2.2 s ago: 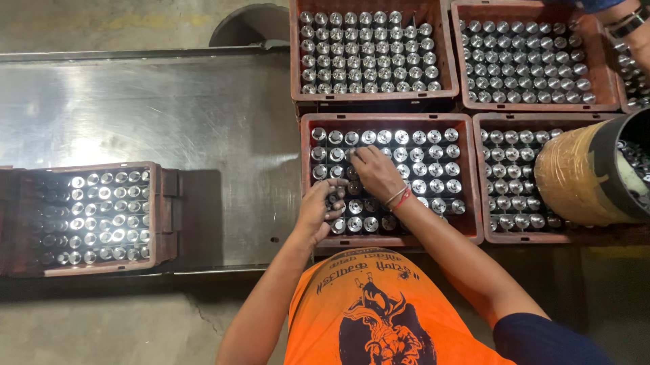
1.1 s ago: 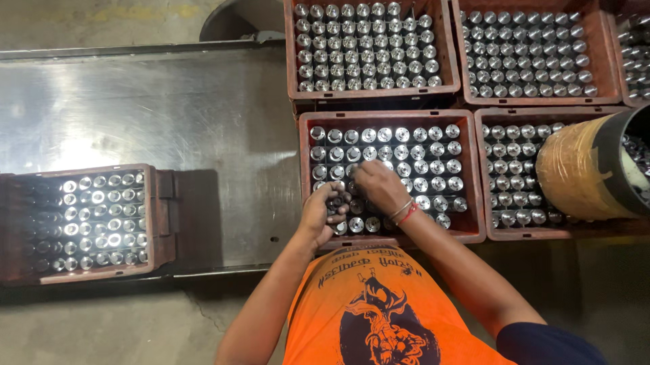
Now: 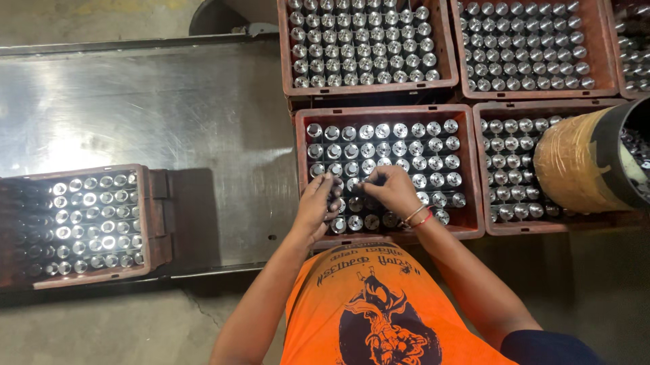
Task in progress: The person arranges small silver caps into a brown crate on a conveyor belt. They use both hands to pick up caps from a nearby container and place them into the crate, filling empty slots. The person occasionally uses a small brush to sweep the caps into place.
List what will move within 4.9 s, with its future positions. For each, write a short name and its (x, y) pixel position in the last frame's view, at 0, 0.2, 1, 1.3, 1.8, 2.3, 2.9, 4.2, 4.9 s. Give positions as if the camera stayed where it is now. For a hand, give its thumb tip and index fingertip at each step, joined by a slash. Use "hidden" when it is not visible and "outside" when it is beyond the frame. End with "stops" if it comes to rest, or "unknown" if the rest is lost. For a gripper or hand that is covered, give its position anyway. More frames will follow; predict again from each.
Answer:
left hand: (329, 176)/(336, 182) (332, 181)/(338, 184) (322, 184)/(334, 180) (324, 185)/(333, 179) (341, 180)/(341, 183) (326, 179)/(336, 177) (344, 186)/(342, 185) (335, 181)/(334, 181) (342, 174)/(343, 181)
right hand: (361, 184)/(366, 188) (355, 181)/(363, 184) (349, 186)/(353, 188) (362, 188)/(358, 192) (354, 193)/(351, 178) (357, 206)/(359, 204) (355, 203)/(358, 198) (360, 231)/(358, 223) (349, 183)/(346, 182)

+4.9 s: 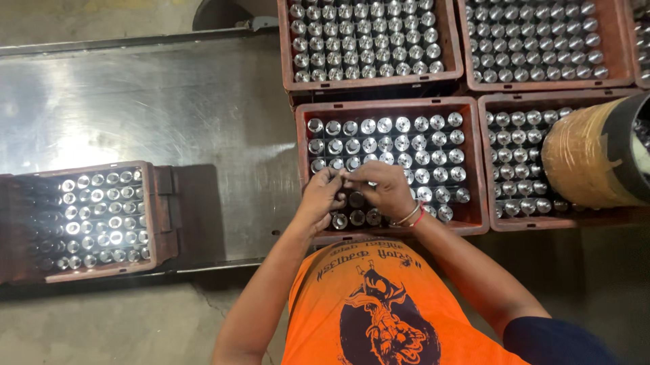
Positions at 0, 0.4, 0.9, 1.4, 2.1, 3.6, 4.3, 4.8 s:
handful of small silver caps: (339, 193) (353, 189) (356, 172) (353, 182) (344, 177) (354, 173) (339, 173) (345, 174)
left hand: (341, 170)/(342, 177) (352, 176)/(360, 171) (353, 153)/(361, 152) (360, 163)/(356, 163) (349, 162)/(352, 159) (359, 178)/(359, 141) (338, 168)/(342, 153) (342, 147)/(349, 156)
right hand: (347, 179)/(344, 178) (369, 117)/(372, 119) (373, 127)/(374, 122) (360, 183)/(359, 167) (375, 158)/(367, 144) (369, 175)/(372, 162) (381, 186)/(380, 185) (386, 201)/(379, 182)

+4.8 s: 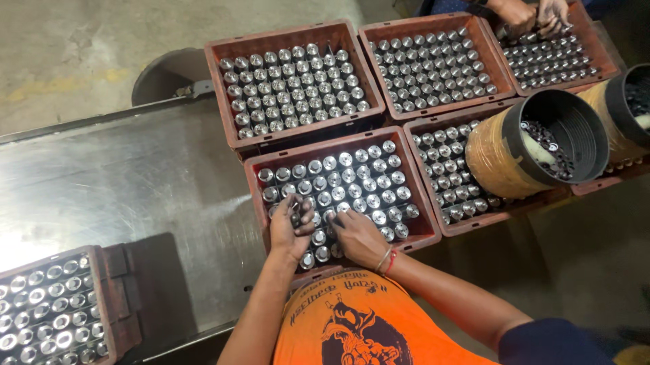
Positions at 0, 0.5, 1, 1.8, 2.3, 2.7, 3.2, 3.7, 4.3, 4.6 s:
handful of small silver caps: (298, 216) (306, 219) (325, 224) (295, 220) (302, 223) (326, 226) (297, 223) (313, 230) (341, 248) (283, 227)
left hand: (290, 192)/(298, 199) (301, 208)/(304, 203) (338, 221)/(332, 198) (290, 204)/(302, 199) (310, 210)/(317, 214) (333, 225)/(334, 216) (294, 215)/(295, 205) (314, 217)/(317, 215) (352, 243)/(352, 209) (288, 220)/(284, 206)
right hand: (341, 233)/(331, 216) (334, 223)/(329, 210) (337, 219)/(336, 219) (342, 227)/(335, 225) (333, 230)/(331, 230) (333, 219)/(334, 213) (341, 253)/(342, 250) (346, 252)/(339, 247) (355, 254)/(352, 243) (362, 243)/(361, 236)

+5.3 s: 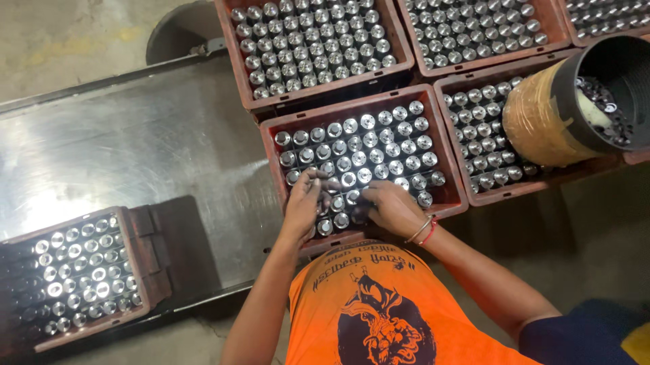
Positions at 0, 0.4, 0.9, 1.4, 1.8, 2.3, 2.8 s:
handful of small silver caps: (321, 194) (313, 200) (316, 205) (319, 201) (330, 199) (351, 190) (330, 181)
left hand: (319, 179)/(326, 175) (310, 184)/(317, 181) (319, 196)/(321, 187) (318, 184)/(327, 185) (330, 180)/(337, 189) (360, 181)/(358, 182) (337, 167)/(344, 172)
right hand: (370, 210)/(368, 203) (353, 206)/(358, 204) (356, 195)/(359, 197) (377, 193)/(373, 191) (377, 209)/(373, 200) (361, 194)/(361, 182) (376, 179)/(366, 175)

